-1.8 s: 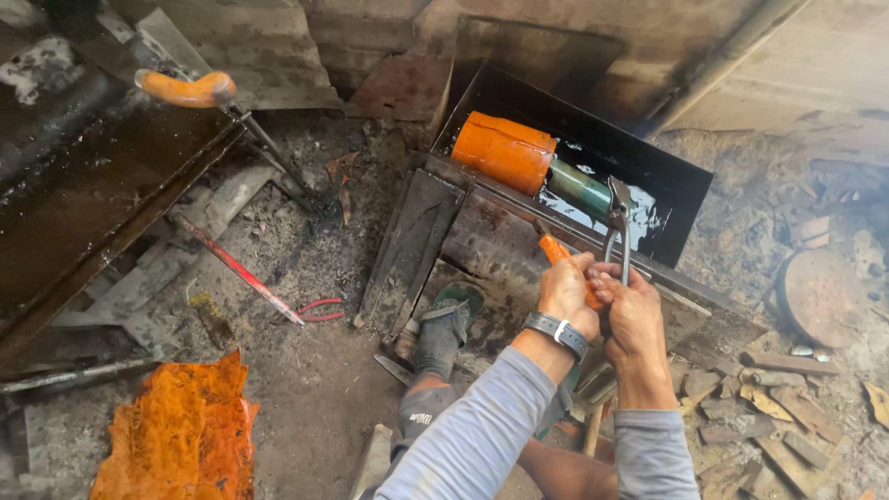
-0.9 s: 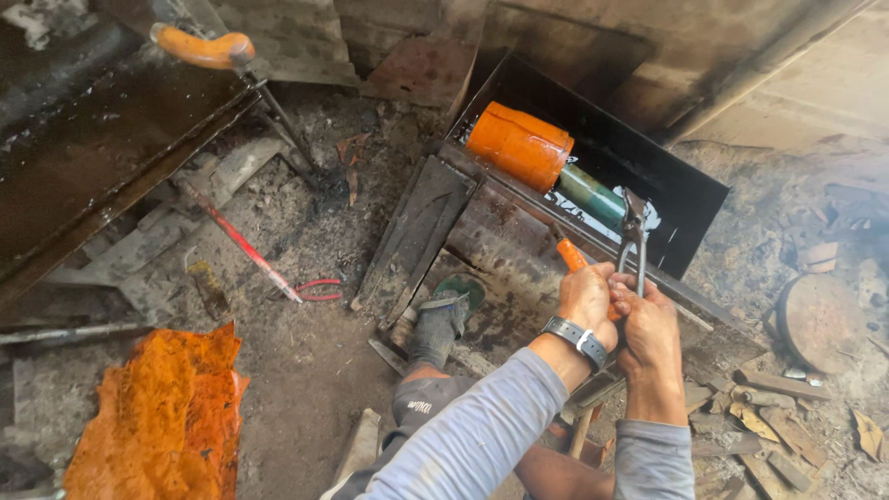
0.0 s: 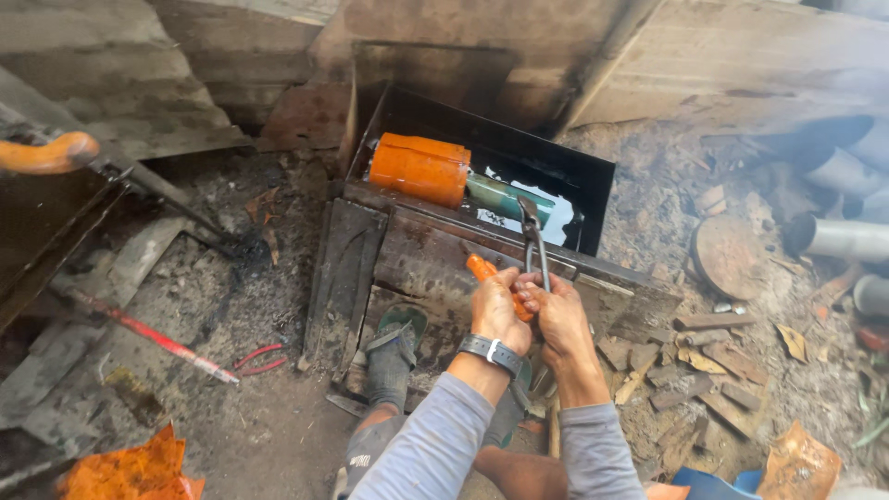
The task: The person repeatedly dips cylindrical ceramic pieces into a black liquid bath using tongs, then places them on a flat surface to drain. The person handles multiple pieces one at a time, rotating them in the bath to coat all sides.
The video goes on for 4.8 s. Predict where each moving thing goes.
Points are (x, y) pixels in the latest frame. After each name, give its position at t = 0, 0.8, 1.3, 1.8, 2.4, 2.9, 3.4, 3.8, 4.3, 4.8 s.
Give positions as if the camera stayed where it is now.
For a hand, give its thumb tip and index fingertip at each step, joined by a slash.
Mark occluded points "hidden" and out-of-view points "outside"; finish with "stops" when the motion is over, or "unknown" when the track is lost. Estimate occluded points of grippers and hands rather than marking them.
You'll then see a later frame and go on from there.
black metal tongs: (533, 243) (532, 240) (532, 240) (537, 236) (514, 193) (503, 183) (513, 202) (530, 198) (507, 182) (490, 183)
orange-handled pliers: (485, 272) (484, 271) (483, 270) (486, 267) (483, 255) (481, 248) (478, 247) (478, 247) (475, 243) (470, 239)
left hand: (512, 267)/(521, 274) (509, 268)/(515, 275) (508, 267)/(515, 274) (511, 265)/(517, 273) (509, 252)/(506, 262) (508, 245)/(506, 255) (504, 244)/(502, 253) (504, 245)/(502, 254) (502, 243)/(498, 253) (496, 239)/(493, 248)
right hand: (525, 286)/(524, 279) (523, 286)/(521, 280) (523, 285)/(520, 278) (528, 281)/(526, 277) (523, 199)/(516, 206) (514, 204)/(514, 210) (543, 228)/(546, 222) (542, 200)/(537, 211) (517, 181)/(509, 194) (504, 214)/(506, 218)

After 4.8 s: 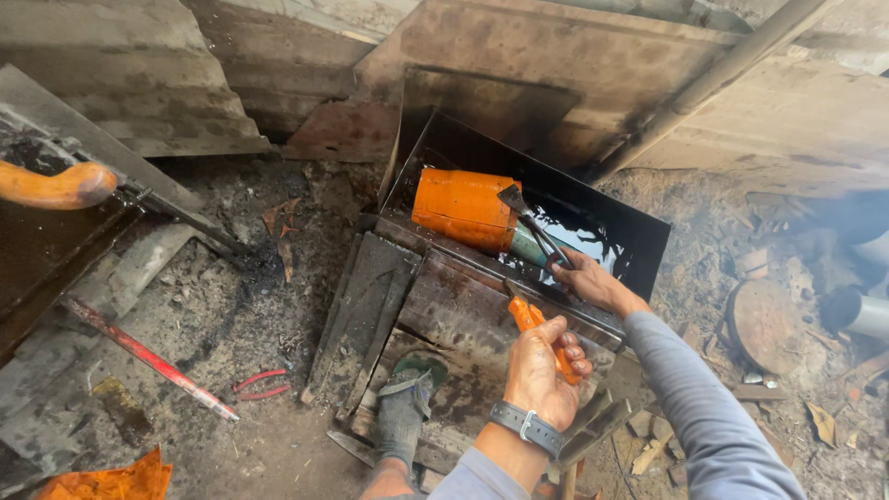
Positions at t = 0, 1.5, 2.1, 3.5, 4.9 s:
black metal tongs: (536, 229) (557, 261) (595, 256) (598, 267) (601, 247)
narrow green pipe piece: (535, 249) (562, 250) (562, 244) (558, 255) (574, 234)
right hand: (549, 267)/(549, 269) (601, 293)/(588, 275) (604, 291)/(601, 266) (614, 286)/(606, 282) (613, 266)/(610, 259)

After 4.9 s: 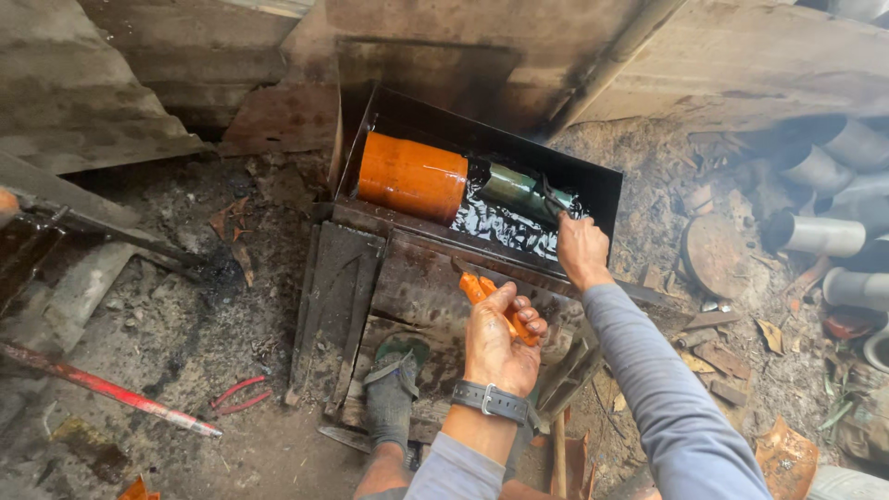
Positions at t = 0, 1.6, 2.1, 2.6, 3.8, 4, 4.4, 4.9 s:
black metal tongs: (554, 204) hidden (385, 494) outside outside outside outside outside
orange-handled pliers: (479, 289) (510, 198) (238, 463) hidden outside outside outside outside
narrow green pipe piece: (526, 194) (568, 117) stops
left hand: (509, 283)/(506, 292) (526, 235)/(527, 237) (312, 484)/(303, 467) outside outside outside outside outside
right hand: (567, 221)/(565, 215) (642, 252)/(628, 247) outside outside outside outside outside outside

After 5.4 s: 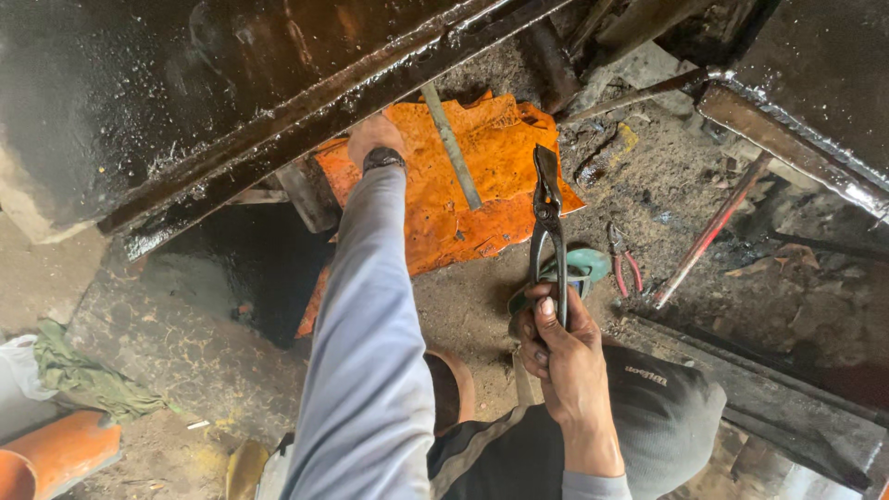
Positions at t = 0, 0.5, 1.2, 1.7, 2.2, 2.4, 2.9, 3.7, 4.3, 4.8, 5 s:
black metal tongs: (547, 225) (641, 260) (759, 324) (751, 337) (786, 401) (743, 282) (733, 310) (742, 337) (555, 266) (597, 278) (617, 300)
orange-handled pliers: hidden hidden (730, 313) (721, 317) (721, 314) (721, 313) (720, 310) (722, 320) (538, 275) (570, 265) (580, 274)
machete with orange wooden handle: outside outside outside outside (734, 279) (715, 288) (658, 280) (720, 177) (678, 192) (738, 301) (794, 333)
flat glossy black sheet: hidden hidden hidden hidden hidden hidden hidden hidden (587, 48) (600, 112) (622, 113)
left hand: (383, 121)/(379, 121) (425, 179)/(425, 182) (775, 344)/(785, 346) (783, 364)/(762, 355) (794, 345)/(763, 327) (792, 345)/(765, 329) (787, 347)/(762, 329) (768, 352)/(749, 333) (604, 283)/(556, 256) (636, 297)/(586, 258) (649, 298)/(626, 272)
right hand: (543, 301)/(531, 295) (624, 308)/(616, 300) outside outside outside outside (769, 481)/(781, 433) (787, 329)/(805, 291) (746, 322)/(756, 322) (820, 471)/(836, 454) outside

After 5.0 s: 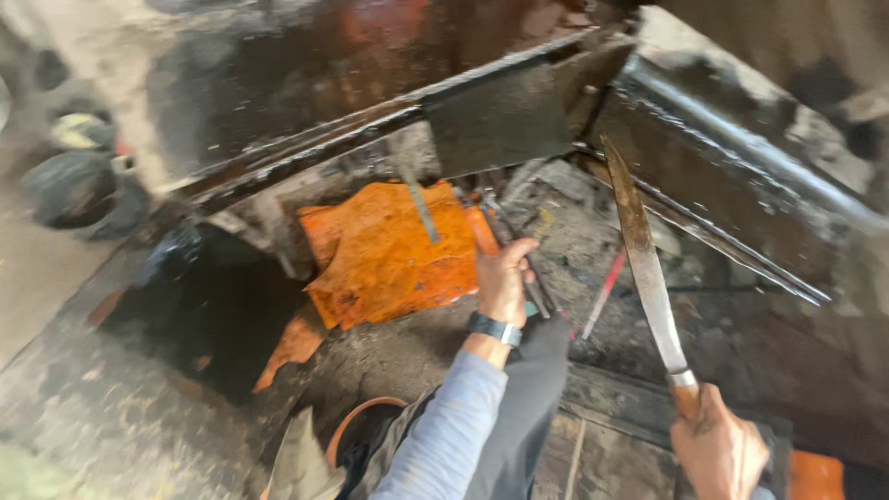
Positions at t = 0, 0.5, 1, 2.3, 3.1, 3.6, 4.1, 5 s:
black metal tongs: (510, 247) (522, 245) (504, 227) (441, 226) (477, 256) (488, 258) (536, 220) (594, 305)
orange-handled pliers: (481, 229) (506, 244) (500, 235) (457, 245) (466, 251) (492, 242) (522, 232) (505, 240)
machete with orange wooden handle: (647, 278) (634, 278) (471, 280) (439, 242) outside outside outside outside
flat glossy black sheet: hidden hidden hidden (330, 147) (372, 145) stops
left hand: (530, 241)/(516, 228) (543, 258)/(538, 256) (543, 254)/(533, 249) (490, 243)/(473, 241) (490, 260)/(490, 261) (509, 269)/(504, 269) (557, 248)/(540, 243) (528, 261)/(520, 250)
right hand: (682, 406)/(698, 400) (671, 403)/(691, 408) (606, 390)/(607, 369) (553, 315)/(556, 308) (836, 410)/(845, 420) (888, 267)/outside (572, 299)/(573, 251) (572, 356)/(584, 342)

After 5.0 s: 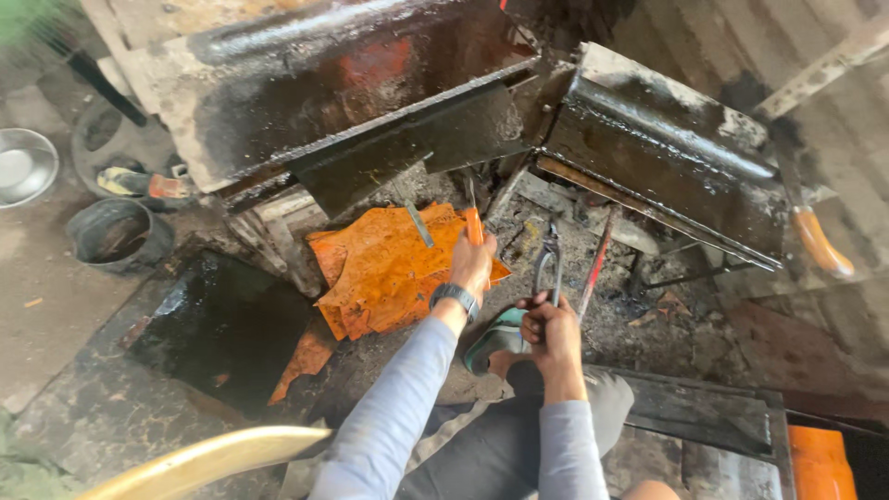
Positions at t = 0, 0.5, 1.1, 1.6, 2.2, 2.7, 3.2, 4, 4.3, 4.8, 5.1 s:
black metal tongs: (549, 267) (547, 260) (647, 306) (633, 304) (576, 276) (497, 218) (320, 252) (281, 234) (388, 236) (421, 250) (428, 246)
orange-handled pliers: (474, 222) (476, 189) (586, 319) (417, 312) (343, 310) (253, 279) (239, 296) (296, 293) (320, 292) (364, 251) (378, 245)
flat glossy black sheet: (469, 131) (474, 125) (583, 195) (364, 255) (286, 292) (191, 242) (177, 255) (153, 248) stops
left hand: (493, 238)/(487, 231) (496, 204)/(483, 198) (604, 355)/(610, 329) (444, 332)/(440, 322) (353, 288)/(345, 307) (269, 269)/(253, 294) (250, 282)/(243, 291) (276, 281)/(262, 287) (331, 285)/(312, 282) (392, 267)/(354, 248) (404, 266)/(360, 244)
right hand: (535, 312)/(544, 299) (534, 308)/(541, 295) (625, 309)/(616, 303) (604, 315)/(608, 314) (567, 288)/(568, 286) (491, 261)/(495, 251) (373, 289)/(367, 280) (334, 278)/(329, 277) (419, 276)/(412, 271) (444, 286)/(435, 280) (447, 282)/(439, 275)

